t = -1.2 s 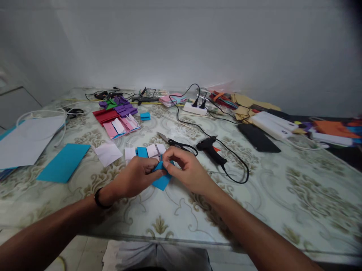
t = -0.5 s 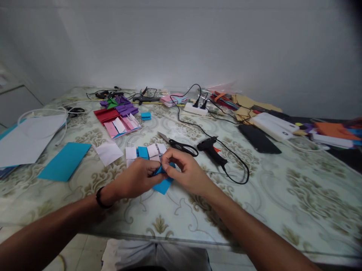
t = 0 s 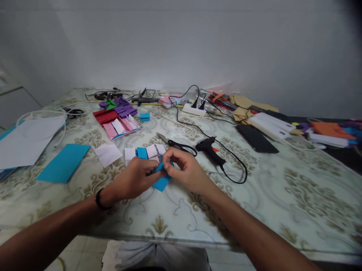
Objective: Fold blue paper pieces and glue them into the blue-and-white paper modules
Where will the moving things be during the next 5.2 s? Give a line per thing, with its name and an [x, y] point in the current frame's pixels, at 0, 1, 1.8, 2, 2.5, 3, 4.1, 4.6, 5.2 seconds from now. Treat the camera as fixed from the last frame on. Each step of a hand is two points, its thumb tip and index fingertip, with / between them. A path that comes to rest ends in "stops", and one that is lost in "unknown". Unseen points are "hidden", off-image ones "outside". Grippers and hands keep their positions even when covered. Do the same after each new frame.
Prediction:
small folded blue paper piece: [162, 176] [158, 165] [162, 162] [161, 161] [163, 164] [158, 166] [160, 175] [164, 172] [163, 177]
right hand: [166, 166]/[166, 167] [165, 159]/[170, 163] [166, 159]/[171, 161] [162, 163]/[174, 168] [165, 163]/[176, 169] [164, 164]/[166, 167] [165, 175]/[166, 177] [175, 169]/[176, 171] [167, 170]/[169, 173]

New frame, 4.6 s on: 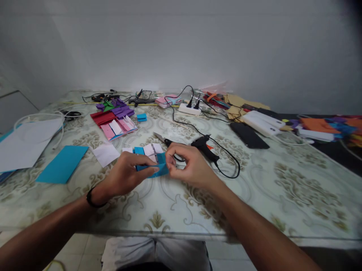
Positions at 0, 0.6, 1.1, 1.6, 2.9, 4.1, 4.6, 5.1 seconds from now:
small folded blue paper piece: [159, 169] [159, 174] [159, 180] [159, 182] [157, 165] [160, 169] [159, 164] [157, 170]
left hand: [158, 169]/[157, 173] [157, 169]/[148, 181] [154, 174]/[147, 187] [154, 174]/[147, 188] unknown
right hand: [170, 166]/[170, 167] [163, 167]/[163, 169] [162, 174]/[163, 176] [162, 174]/[163, 176] [160, 162]/[163, 163] [168, 168]/[169, 170] [163, 163]/[164, 161] [163, 168]/[163, 170]

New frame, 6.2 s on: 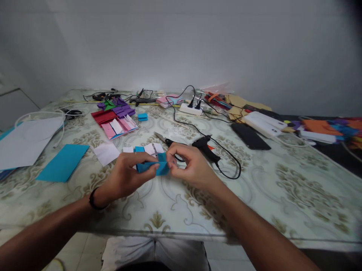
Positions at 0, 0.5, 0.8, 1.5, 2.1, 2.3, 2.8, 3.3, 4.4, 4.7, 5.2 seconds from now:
small folded blue paper piece: [158, 167] [157, 161] [160, 169] [160, 174] [160, 179] [160, 175] [158, 167] [158, 172] [160, 169] [160, 162] [161, 167]
left hand: [158, 165]/[159, 167] [154, 159]/[155, 162] [157, 169]/[151, 179] [159, 168]/[148, 181] [156, 172]/[147, 185] [158, 170]/[149, 183] [156, 162]/[139, 174] [155, 171]/[147, 182] [159, 165]/[162, 170] [158, 162]/[160, 165] [159, 166]/[158, 174]
right hand: [170, 165]/[171, 166] [165, 157]/[167, 158] [161, 162]/[162, 164] [162, 165]/[163, 168] [164, 171]/[164, 173] [166, 169]/[166, 171] [172, 161]/[172, 160] [163, 171]/[163, 173] [166, 166]/[166, 168] [168, 162]/[169, 162] [164, 165]/[166, 167]

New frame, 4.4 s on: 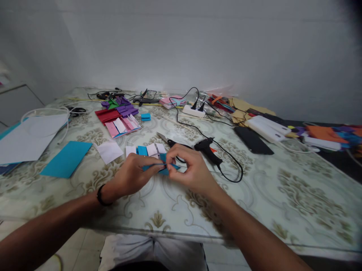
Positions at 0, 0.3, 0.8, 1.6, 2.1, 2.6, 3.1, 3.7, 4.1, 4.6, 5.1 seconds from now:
small folded blue paper piece: [163, 169] [163, 162] [164, 167] [163, 167] [158, 162] [156, 157] [162, 157] [162, 160] [161, 162] [165, 159] [163, 160]
left hand: [162, 165]/[165, 170] [161, 162]/[163, 165] [162, 165]/[160, 174] [161, 162]/[150, 175] [157, 152]/[148, 166] [160, 158]/[159, 161] [160, 160]/[162, 149] [162, 158]/[160, 150] [159, 156]/[159, 154] [159, 150]/[164, 145] [155, 151]/[162, 146]
right hand: [169, 166]/[169, 168] [171, 163]/[172, 162] [167, 165]/[169, 167] [169, 163]/[170, 163] [162, 159]/[165, 158] [165, 156]/[169, 161] [170, 152]/[168, 151] [167, 154]/[166, 144] [166, 155]/[167, 151] [168, 153]/[168, 148] [168, 151]/[163, 148]

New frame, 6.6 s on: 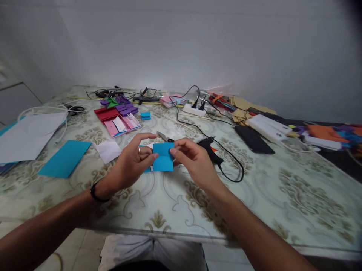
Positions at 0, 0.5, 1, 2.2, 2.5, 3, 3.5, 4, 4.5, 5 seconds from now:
small folded blue paper piece: [163, 157] [162, 159] [160, 161] [159, 164] [159, 165] [161, 164] [161, 163] [160, 163] [160, 166] [160, 161]
left hand: [160, 156]/[157, 139] [162, 157]/[157, 150] [161, 158]/[156, 148] [159, 160]/[154, 166] [159, 160]/[151, 167] [161, 159]/[152, 164] [160, 157]/[150, 163] [157, 155]/[149, 166] [159, 158]/[156, 166] [160, 160]/[158, 163]
right hand: [169, 149]/[172, 148] [166, 153]/[173, 153] [162, 158]/[170, 163] [161, 159]/[168, 165] [160, 160]/[171, 166] [161, 159]/[162, 160] [162, 158]/[169, 163] [162, 157]/[172, 163] [161, 159]/[171, 164] [163, 158]/[169, 162]

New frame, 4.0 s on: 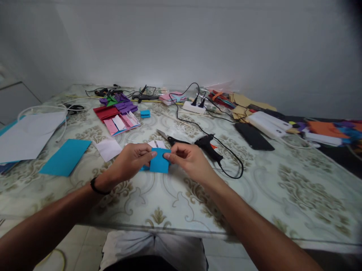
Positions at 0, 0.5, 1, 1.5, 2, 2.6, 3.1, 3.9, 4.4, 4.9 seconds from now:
small folded blue paper piece: [160, 160] [160, 164] [160, 158] [162, 164] [162, 161] [162, 162] [163, 158] [163, 157] [156, 150] [157, 152]
left hand: [157, 153]/[149, 164] [159, 156]/[156, 164] [160, 158]/[157, 161] [163, 167]/[162, 168] [162, 163]/[156, 166] [162, 165]/[160, 165] [164, 162]/[155, 160] [159, 154]/[155, 156] [155, 145]/[149, 145] [158, 152]/[155, 137]
right hand: [162, 154]/[172, 161] [160, 157]/[171, 162] [162, 156]/[168, 160] [168, 167]/[167, 167] [171, 163]/[173, 163] [167, 165]/[168, 165] [167, 161]/[169, 162] [165, 156]/[170, 158] [163, 168]/[160, 155] [164, 160]/[160, 159]

